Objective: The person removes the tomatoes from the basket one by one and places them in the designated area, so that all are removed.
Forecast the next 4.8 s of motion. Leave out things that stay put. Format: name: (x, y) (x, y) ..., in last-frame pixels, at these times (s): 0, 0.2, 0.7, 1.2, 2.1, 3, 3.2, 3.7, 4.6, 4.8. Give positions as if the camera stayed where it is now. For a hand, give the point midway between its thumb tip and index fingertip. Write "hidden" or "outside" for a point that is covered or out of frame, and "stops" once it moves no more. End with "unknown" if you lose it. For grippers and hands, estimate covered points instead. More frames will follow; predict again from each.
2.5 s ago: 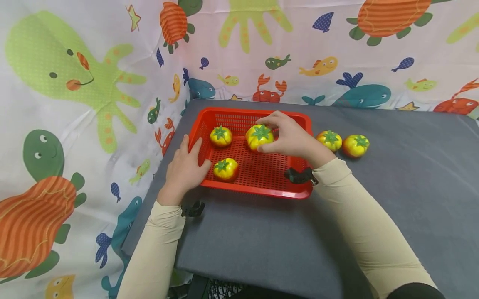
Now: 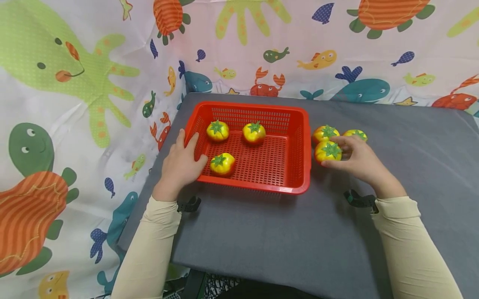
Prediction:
right hand: (327, 151) (327, 154) (327, 157) (327, 156) (329, 156) (329, 150) (328, 145) (319, 133) (292, 121) (282, 120)

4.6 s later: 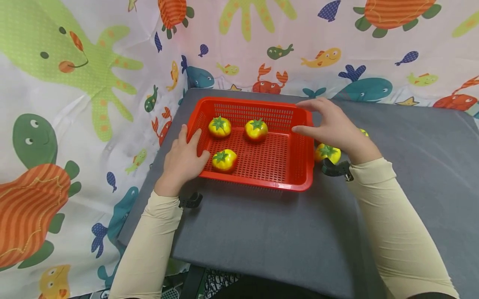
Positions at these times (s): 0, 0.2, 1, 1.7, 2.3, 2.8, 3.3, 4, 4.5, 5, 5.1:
yellow-red toy tomato: (225, 160) (225, 160) (225, 160) (225, 160) (225, 160) (225, 160) (225, 162) (225, 161) (224, 159) (223, 150) (223, 147)
right hand: (296, 118) (286, 117) (251, 122) (234, 128) (225, 135) (225, 148) (226, 155) (226, 160) (225, 159) (224, 151) (225, 148)

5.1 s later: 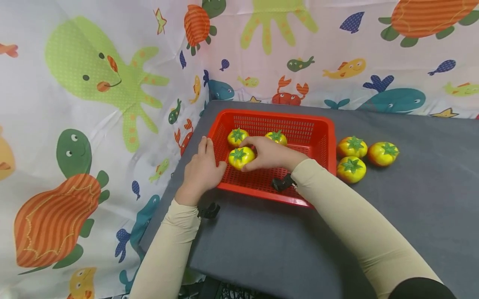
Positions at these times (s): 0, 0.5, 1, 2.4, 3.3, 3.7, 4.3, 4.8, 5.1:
yellow-red toy tomato: (241, 158) (247, 146) (250, 145) (282, 144) (323, 144) (345, 144) (374, 153) (388, 163) (393, 169)
right hand: (243, 159) (249, 147) (253, 146) (284, 144) (323, 143) (344, 142) (371, 148) (382, 159) (389, 164)

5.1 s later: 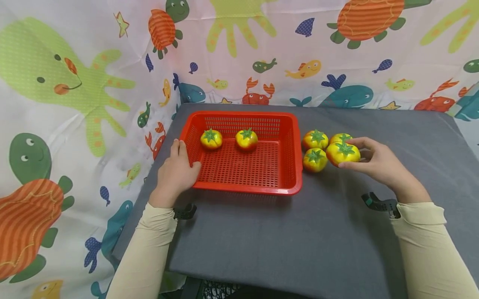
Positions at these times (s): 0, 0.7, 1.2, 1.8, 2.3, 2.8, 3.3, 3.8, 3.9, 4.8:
yellow-red toy tomato: (343, 154) (344, 162) (343, 163) (340, 163) stops
right hand: (344, 152) (345, 161) (343, 162) (342, 162) (352, 158) (353, 145) (331, 134) (284, 126) (275, 127) (250, 132)

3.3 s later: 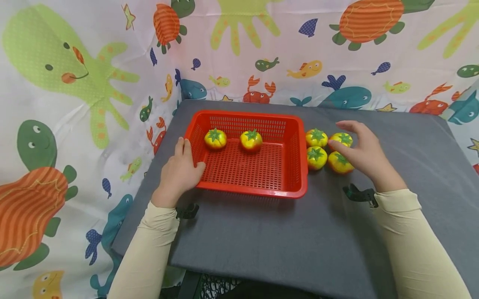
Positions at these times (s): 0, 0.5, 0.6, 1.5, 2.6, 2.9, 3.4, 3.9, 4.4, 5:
yellow-red toy tomato: (251, 140) (251, 140) (251, 140) (251, 140) (249, 140) (249, 140) (245, 136) (246, 132) (250, 133) (257, 132)
right hand: (333, 133) (289, 124) (280, 124) (253, 130) (250, 141) (250, 141) (247, 137) (248, 133) (251, 134) (261, 133)

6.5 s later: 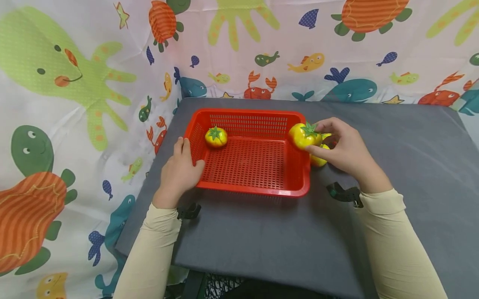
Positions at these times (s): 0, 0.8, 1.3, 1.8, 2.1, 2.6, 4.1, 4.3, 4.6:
yellow-red toy tomato: (305, 135) (328, 157) (327, 170) (322, 174) (321, 174) (320, 175) (307, 177) stops
right hand: (311, 139) (335, 161) (331, 175) (324, 179) (323, 180) (325, 179) (286, 133) (277, 130) (258, 125)

